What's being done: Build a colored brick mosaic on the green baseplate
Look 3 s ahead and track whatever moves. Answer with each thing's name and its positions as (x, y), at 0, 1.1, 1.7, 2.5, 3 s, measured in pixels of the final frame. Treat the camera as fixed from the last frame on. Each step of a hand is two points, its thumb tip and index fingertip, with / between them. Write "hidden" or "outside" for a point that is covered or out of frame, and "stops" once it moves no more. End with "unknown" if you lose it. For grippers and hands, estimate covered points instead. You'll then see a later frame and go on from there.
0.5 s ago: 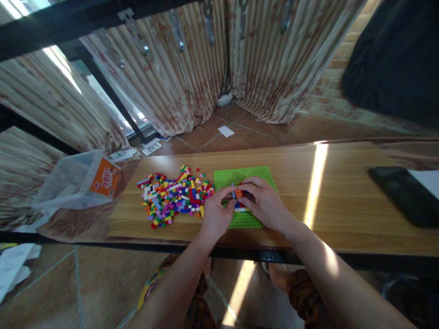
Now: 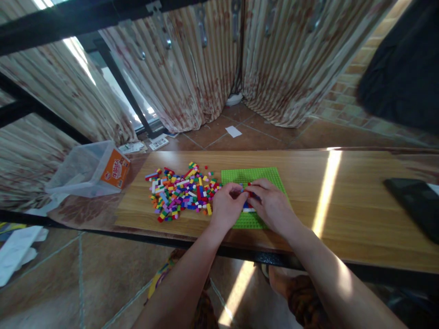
right hand: (247, 195)/(242, 194) (247, 195)/(242, 190) (249, 196)/(243, 188) (259, 196)/(254, 193) (258, 192)/(253, 186)

